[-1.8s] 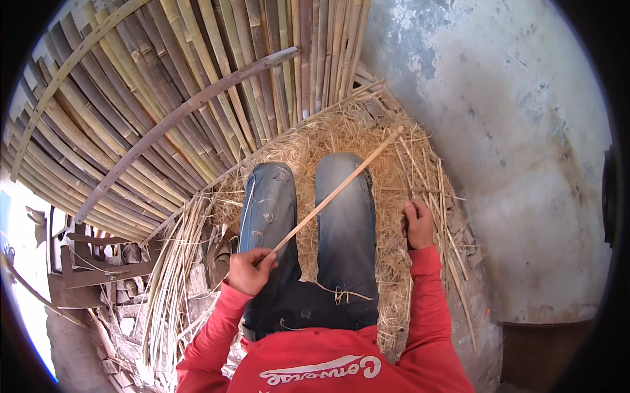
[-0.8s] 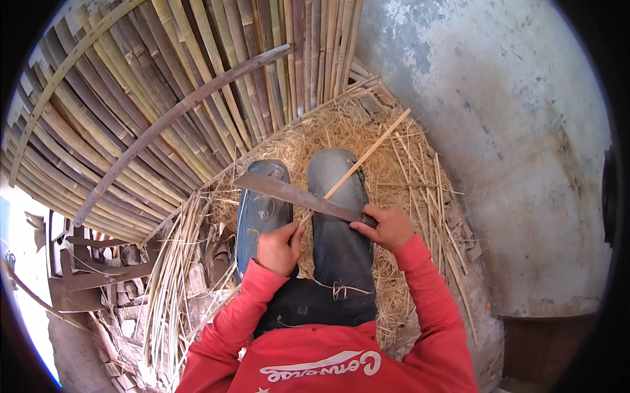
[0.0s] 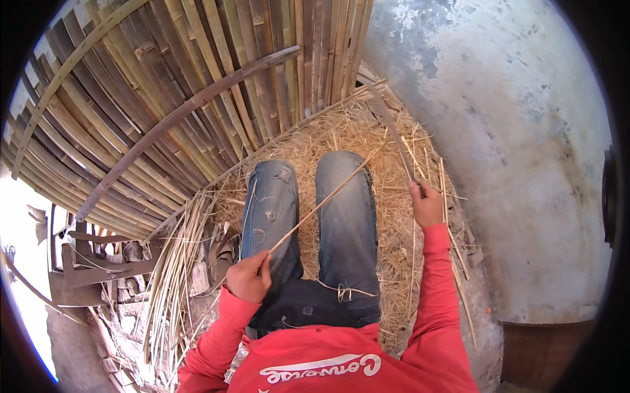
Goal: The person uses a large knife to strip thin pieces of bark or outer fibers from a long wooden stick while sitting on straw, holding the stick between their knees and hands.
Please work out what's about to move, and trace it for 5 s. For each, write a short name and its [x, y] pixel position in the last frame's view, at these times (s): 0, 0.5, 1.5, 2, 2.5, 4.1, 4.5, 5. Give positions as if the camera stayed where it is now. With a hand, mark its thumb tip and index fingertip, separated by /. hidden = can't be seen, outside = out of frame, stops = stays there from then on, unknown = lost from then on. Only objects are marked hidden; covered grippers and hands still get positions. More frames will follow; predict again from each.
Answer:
large knife with dark handle: [400, 145] [317, 181] [333, 190] [339, 183] [369, 165] [410, 147] [396, 166] [364, 179]
long thin bamboo strip: [317, 208] [324, 200] [323, 201] [326, 198] [320, 203] [318, 196] [305, 204] [311, 203]
left hand: [269, 255]/[268, 249] [309, 217]/[307, 211] [304, 223]/[304, 218] [303, 225]/[300, 220] [292, 232]/[290, 227] [255, 250]/[254, 250] [257, 245]/[258, 246] [275, 234]/[276, 234]
right hand: [406, 186]/[413, 191] [360, 232]/[377, 228] [360, 231]/[377, 234] [366, 223]/[383, 223] [381, 209]/[394, 210] [412, 179]/[410, 190] [411, 180]/[400, 188] [377, 203]/[374, 210]

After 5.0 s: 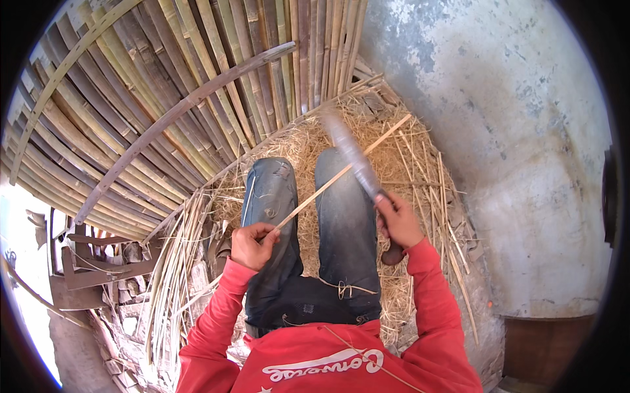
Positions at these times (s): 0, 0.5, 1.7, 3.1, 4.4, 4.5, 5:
large knife with dark handle: [363, 175] [366, 175] [369, 168] [354, 179] [341, 187] [363, 171] [383, 165]
long thin bamboo strip: [310, 199] [314, 197] [324, 191] [332, 184] [330, 199] [325, 193] [329, 181]
left hand: [274, 232]/[275, 231] [281, 228]/[280, 227] [311, 207]/[308, 206] [307, 208]/[304, 201] [284, 225]/[283, 219] [278, 226]/[277, 220] [264, 224]/[264, 219]
right hand: [377, 199]/[374, 206] [379, 206]/[375, 212] [376, 194]/[372, 201] [366, 201]/[365, 213] [358, 206]/[356, 216] [372, 193]/[370, 204] [392, 189]/[390, 194]

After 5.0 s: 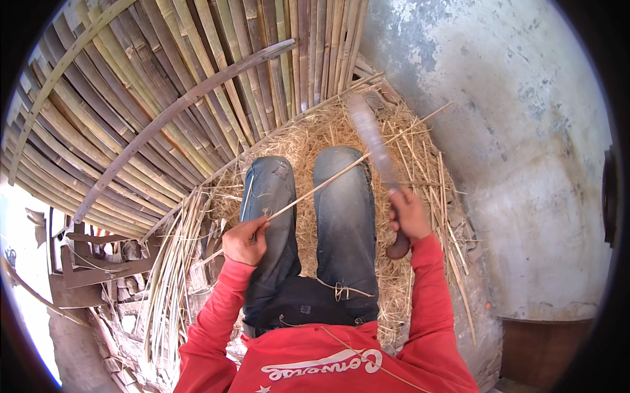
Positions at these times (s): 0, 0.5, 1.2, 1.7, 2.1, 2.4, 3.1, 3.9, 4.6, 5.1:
large knife with dark handle: [384, 165] [413, 153] [358, 176] [366, 168] [324, 183] [403, 145] [325, 188] [351, 172] [323, 183] [322, 181]
left hand: [263, 224]/[263, 219] [255, 227]/[254, 223] [255, 225]/[257, 218] [264, 232]/[259, 234] [275, 235]/[271, 242] [259, 251]/[257, 257] [263, 254]/[262, 259] [293, 236]/[293, 221] [289, 235]/[294, 233] [297, 236]/[305, 236]
right hand: [393, 190]/[390, 195] [413, 168]/[409, 179] [372, 195]/[372, 204] [378, 202]/[383, 193] [351, 212]/[373, 211] [404, 178]/[413, 193] [362, 215]/[377, 216] [377, 207]/[390, 217] [358, 214]/[376, 212] [353, 212]/[373, 212]

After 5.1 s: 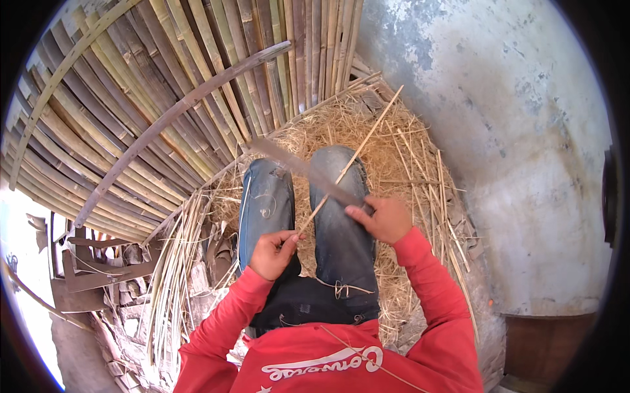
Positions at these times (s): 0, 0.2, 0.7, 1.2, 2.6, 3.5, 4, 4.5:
large knife with dark handle: [320, 181] [333, 170] [367, 145] [394, 134] [377, 151] [387, 150] [401, 143] [374, 156]
long thin bamboo strip: [339, 180] [337, 184] [330, 193] [319, 205] [331, 187] [324, 192] [318, 195] [311, 197]
left hand: [296, 236]/[304, 236] [294, 239]/[302, 239] [269, 257]/[277, 261] [250, 273]/[259, 277] [291, 233]/[298, 236] [284, 231]/[286, 222] [277, 233]/[277, 226] [254, 246]/[254, 239]
right hand: [351, 211]/[371, 210] [359, 204]/[379, 205] [379, 181]/[394, 190] [398, 164]/[409, 179] [374, 180]/[385, 183] [384, 182]/[394, 187] [399, 167]/[405, 174] [382, 186]/[394, 188]

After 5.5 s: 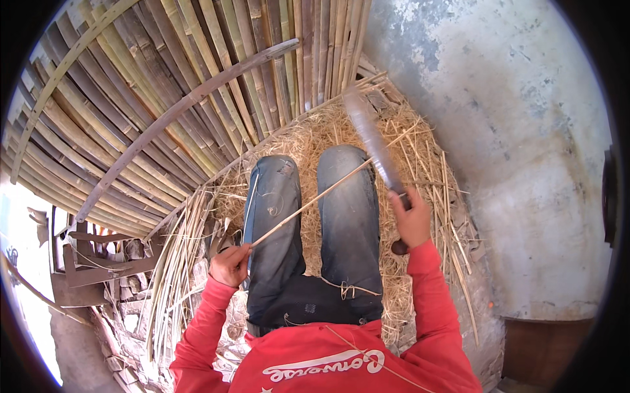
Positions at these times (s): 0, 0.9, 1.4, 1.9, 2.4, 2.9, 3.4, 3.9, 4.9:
large knife with dark handle: [383, 162] [391, 158] [368, 173] [342, 196] [342, 197] [352, 186] [363, 176] [375, 170] [394, 161]
long thin bamboo strip: [311, 202] [306, 203] [312, 200] [325, 191] [325, 191] [329, 188] [336, 189] [339, 187] [343, 182]
left hand: [248, 252]/[250, 245] [241, 250]/[243, 245] [262, 240]/[264, 233] [284, 228]/[285, 221] [286, 228]/[286, 223] [298, 220]/[297, 215] [308, 215]/[308, 211] [309, 213]/[309, 212] [232, 252]/[231, 252]
right hand: [386, 199]/[393, 198] [385, 193]/[393, 196] [378, 206]/[387, 206] [368, 217]/[379, 213] [364, 221]/[375, 216] [365, 217]/[376, 215] [370, 209]/[379, 211] [374, 208]/[382, 211] [393, 189]/[398, 197]

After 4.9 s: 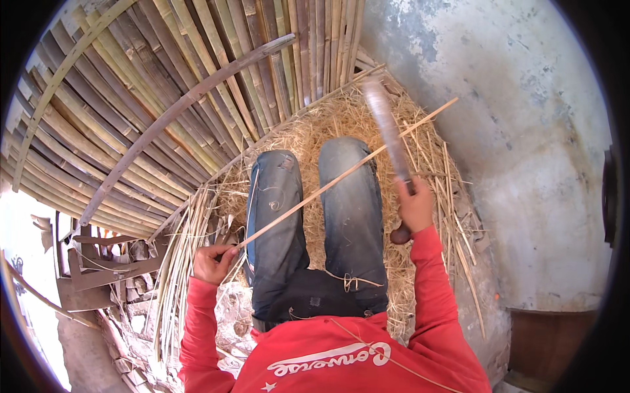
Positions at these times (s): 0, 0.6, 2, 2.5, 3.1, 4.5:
large knife with dark handle: [395, 152] [381, 152] [383, 152] [341, 183] [372, 152] [330, 188]
long thin bamboo strip: [345, 175] [351, 171] [366, 158] [363, 153] [363, 148] [360, 152]
left hand: [236, 248]/[235, 249] [243, 248]/[243, 248] [276, 233]/[278, 245] [286, 230]/[291, 245] [292, 226]/[297, 240] [298, 221]/[304, 235]
right hand: [395, 181]/[400, 188] [381, 186]/[392, 191] [383, 190]/[394, 191] [364, 205]/[379, 204] [376, 188]/[388, 186] [360, 207]/[374, 203]

